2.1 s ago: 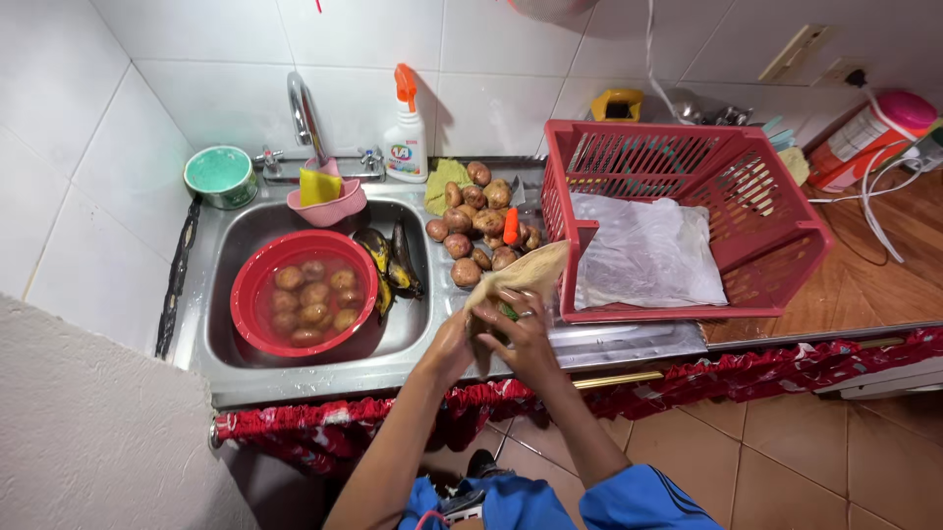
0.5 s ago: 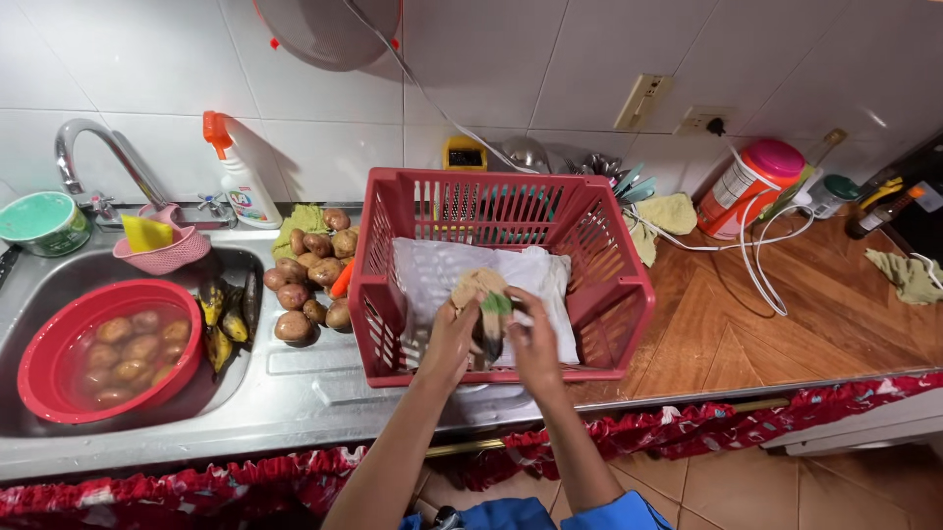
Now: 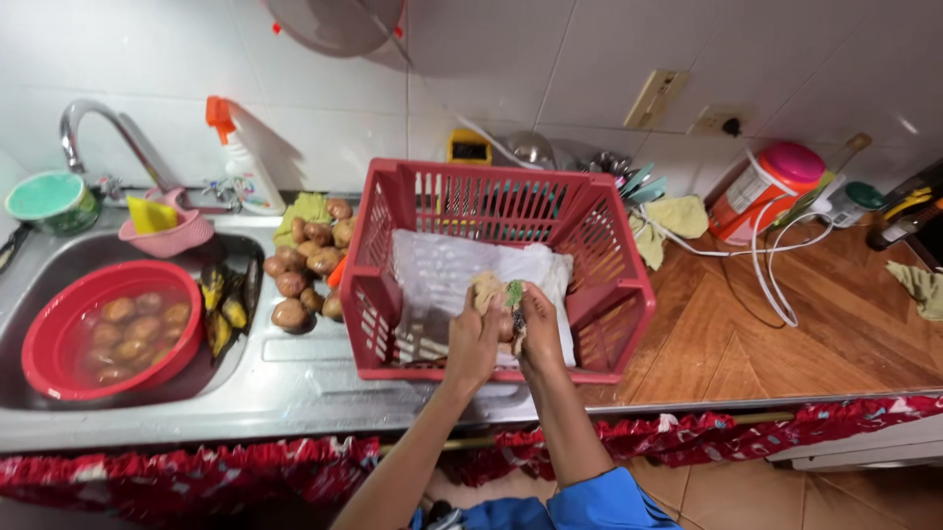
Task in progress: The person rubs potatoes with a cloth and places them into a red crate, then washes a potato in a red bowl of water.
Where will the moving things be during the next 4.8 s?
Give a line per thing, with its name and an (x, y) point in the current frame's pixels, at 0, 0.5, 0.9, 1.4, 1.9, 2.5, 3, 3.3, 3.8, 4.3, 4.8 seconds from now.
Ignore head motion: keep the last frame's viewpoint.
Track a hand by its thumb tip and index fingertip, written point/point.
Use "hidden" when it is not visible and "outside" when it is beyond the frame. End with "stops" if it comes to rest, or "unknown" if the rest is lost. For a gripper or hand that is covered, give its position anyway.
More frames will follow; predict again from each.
beige cloth with green patch: (497, 302) (466, 282) (382, 274) (192, 319) (101, 371) (262, 358) (289, 327) (332, 322) (417, 323) (443, 297) (311, 294)
reddish potato: (502, 322) (482, 289) (472, 283) (463, 277) stops
large brown potato: (290, 315) (290, 315) (290, 315) (290, 315) (291, 325) hidden hidden hidden (424, 326) (459, 301) (464, 307)
left hand: (500, 291)/(481, 285) (475, 280)/(466, 269) (391, 265)/(368, 247) (92, 330)/(153, 286) (85, 365)/(92, 376) (232, 330)/(247, 328) (277, 318)/(318, 317) (320, 311)/(346, 313) (407, 294)/(423, 297) (437, 258)/(447, 295) (244, 259)/(275, 262)
right hand: (525, 288)/(513, 280) (477, 299)/(479, 261) (469, 283)/(472, 266) (358, 298)/(335, 292) (296, 345)/(293, 316) (292, 342)/(277, 351) (266, 376)/(281, 352) (345, 332)/(350, 322) (458, 330)/(469, 310) (436, 329)/(453, 275) (463, 329)/(460, 295)

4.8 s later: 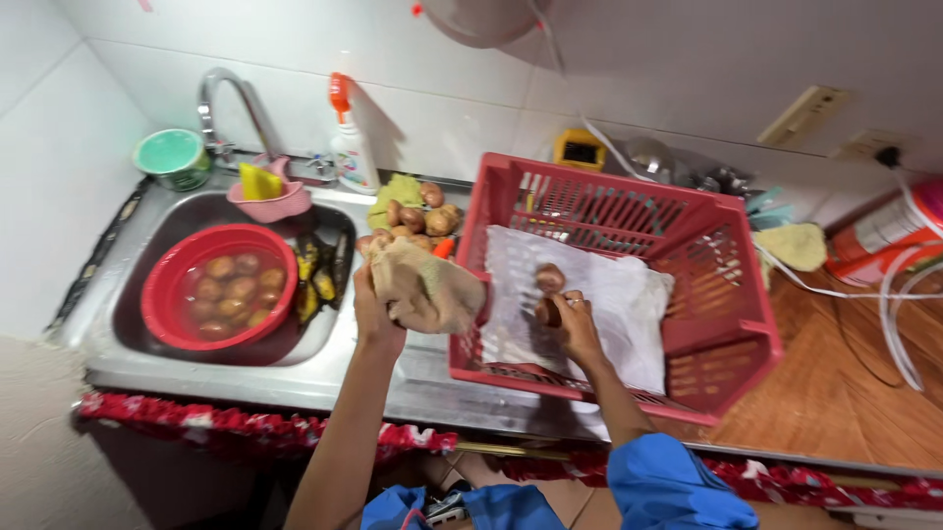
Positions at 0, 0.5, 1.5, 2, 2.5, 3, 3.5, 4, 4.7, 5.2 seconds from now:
beige cloth with green patch: (424, 289) (271, 294) (346, 317) (396, 310) (415, 331) (462, 308) (296, 293) (260, 273) (311, 284) (326, 288)
small brown potato: (395, 296) (393, 295) hidden hidden (439, 329) (489, 319) hidden hidden hidden hidden
oval brown potato: (384, 243) (384, 243) (384, 243) (384, 243) (384, 243) (384, 243) (384, 243) (394, 236) (355, 262) (316, 287)
left hand: (366, 246)/(395, 252) (244, 279)/(274, 272) (338, 292)/(354, 292) (385, 280)/(420, 292) (409, 289)/(434, 322) (443, 279)/(451, 320) (261, 260)/(298, 261) (234, 270)/(253, 270) (302, 261)/(332, 263) (306, 262)/(337, 258)
right hand: (543, 332)/(544, 297) (380, 293)/(378, 289) (370, 309)/(375, 289) (401, 321)/(407, 297) (419, 348)/(402, 273) (460, 332)/(485, 286) (525, 275)/(531, 252) (381, 247)/(393, 232) (318, 307)/(312, 252) (292, 308)/(288, 258)

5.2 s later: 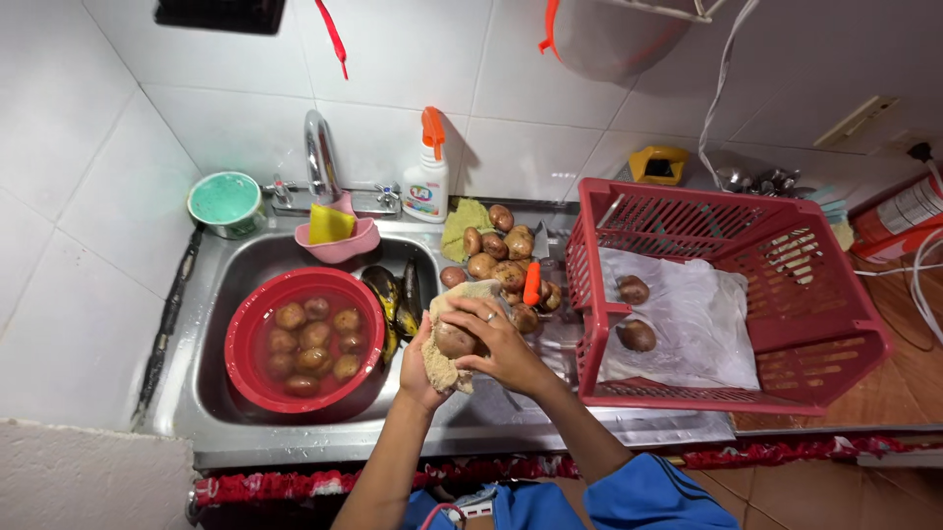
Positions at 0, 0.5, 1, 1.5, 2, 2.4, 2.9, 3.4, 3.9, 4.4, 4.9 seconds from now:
beige cloth with green patch: (454, 336) (436, 333) (428, 334) (468, 339) (482, 338) (481, 350) (518, 339) (546, 350) (537, 338) (572, 313) (630, 340)
oval brown potato: (454, 339) (468, 288) (469, 281) (488, 310) (623, 325) (616, 327) stops
round reddish potato: (473, 299) (473, 299) (473, 299) (473, 299) (473, 299) (473, 299) (470, 296) (491, 317) (522, 316) (560, 315) (607, 314)
left hand: (427, 311)/(461, 304) (410, 303)/(446, 294) (405, 312)/(438, 297) (454, 313)/(485, 304) (435, 327)/(478, 308) (449, 321)/(479, 312) (469, 302)/(469, 288) (492, 308)/(495, 307) (513, 289)/(542, 296) (559, 284)/(548, 302) (626, 272)/(626, 318)
right hand: (450, 367)/(439, 316) (455, 313)/(452, 266) (447, 303)/(447, 286) (472, 335)/(477, 303) (607, 319)/(626, 320) (512, 334)/(516, 304) (541, 311)/(537, 327) (591, 352)/(572, 337) (560, 333)/(542, 306) (578, 300)/(589, 270) (663, 255)/(623, 267)

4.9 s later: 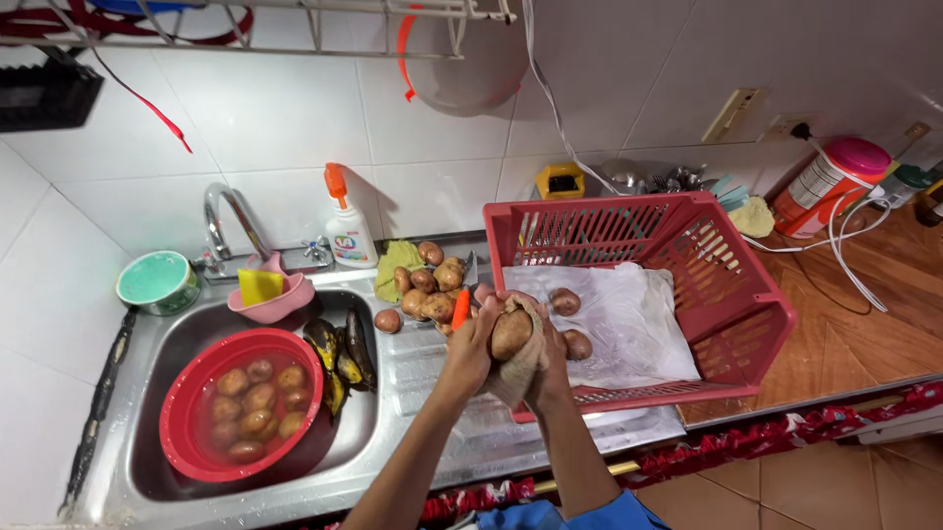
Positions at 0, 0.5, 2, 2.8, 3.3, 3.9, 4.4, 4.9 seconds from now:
beige cloth with green patch: (519, 356) (560, 343) (636, 320) (414, 375) (465, 371) (542, 347) (459, 367) (462, 369)
round reddish potato: (510, 334) hidden (604, 322) stops
tan oval potato: (438, 306) (438, 306) (418, 302) (410, 369) (434, 370) (461, 371) hidden hidden
left hand: (505, 292)/(522, 335) (561, 326)/(554, 359) (422, 305)/(411, 302) (400, 360)/(417, 371) (436, 370)/(453, 390) (443, 364)/(455, 347) (446, 349)/(463, 344) (444, 347)/(463, 384)
right hand: (527, 270)/(499, 287) (578, 285)/(558, 301) (694, 301)/(669, 278) (407, 389)/(435, 322) (493, 369)/(482, 336) (592, 312)/(558, 307) (466, 376)/(449, 334) (463, 374)/(447, 335)

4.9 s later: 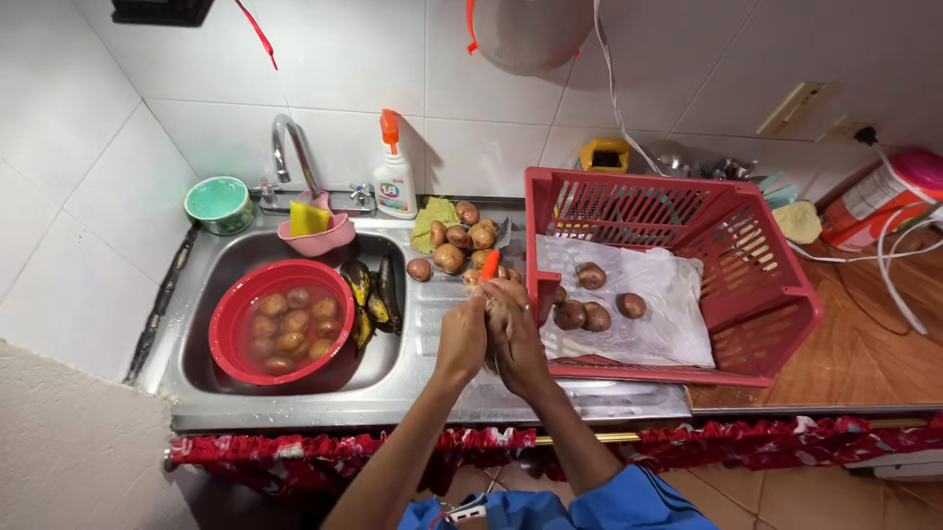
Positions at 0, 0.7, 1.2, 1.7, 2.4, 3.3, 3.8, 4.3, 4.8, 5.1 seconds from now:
beige cloth with green patch: (492, 317) (591, 353) (643, 354) (608, 337) (640, 322) (420, 345) (469, 324) (594, 304) (693, 297) (669, 315)
tan oval potato: hidden (602, 324) (601, 317) (600, 313) (600, 290) stops
brown potato: (491, 303) (491, 303) (491, 303) (491, 303) (480, 312) hidden hidden hidden (657, 318) (643, 329)
left hand: (480, 293)/(491, 333) (581, 303)/(560, 335) (646, 329)/(628, 372) (526, 295)/(519, 307) (483, 324)/(469, 312) (424, 348)/(425, 344) (456, 332)/(459, 323) (592, 322)/(590, 321) (681, 336)/(676, 303) (666, 339)/(671, 280)
right hand: (494, 320)/(483, 285) (618, 297)/(588, 295) (667, 304)/(642, 322) (616, 293)/(615, 304) (688, 303)/(680, 300) (423, 350)/(430, 317) (506, 298)/(483, 293) (623, 299)/(621, 306) (700, 313)/(708, 305) (659, 301)/(660, 316)

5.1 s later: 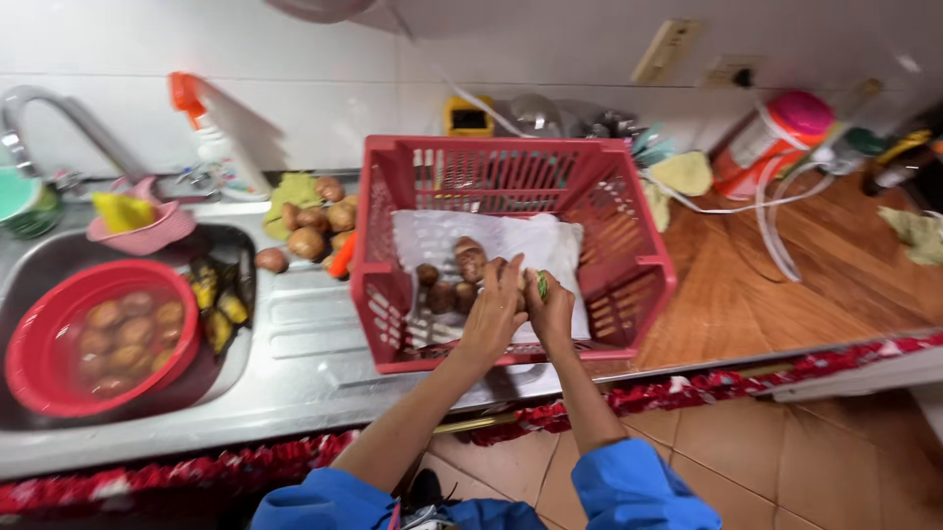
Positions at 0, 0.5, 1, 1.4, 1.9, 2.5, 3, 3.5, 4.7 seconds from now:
beige cloth with green patch: (538, 287) (503, 221) (397, 226) (341, 255) (245, 304) (294, 314) (435, 290) (513, 284) (416, 236)
brown potato: (512, 304) (497, 320) (497, 320) (497, 320) (497, 320) (497, 320) hidden hidden hidden
small pinkish potato: (271, 261) (271, 261) (266, 259) (251, 264) hidden hidden (426, 298) hidden hidden
left hand: (523, 318)/(520, 256) (292, 298)/(292, 282) (289, 275)/(280, 259) (254, 261)/(249, 258) (256, 303)/(267, 314) (293, 311)/(303, 304) (419, 291)/(434, 287) (430, 286)/(431, 267) (323, 230)/(314, 217)
right hand: (526, 273)/(530, 289) (513, 227)/(520, 224) (460, 222)/(445, 209) (356, 263)/(361, 239) (243, 284)/(239, 294) (291, 298)/(292, 296) (464, 289)/(451, 267) (512, 259)/(522, 271) (451, 247)/(443, 223)

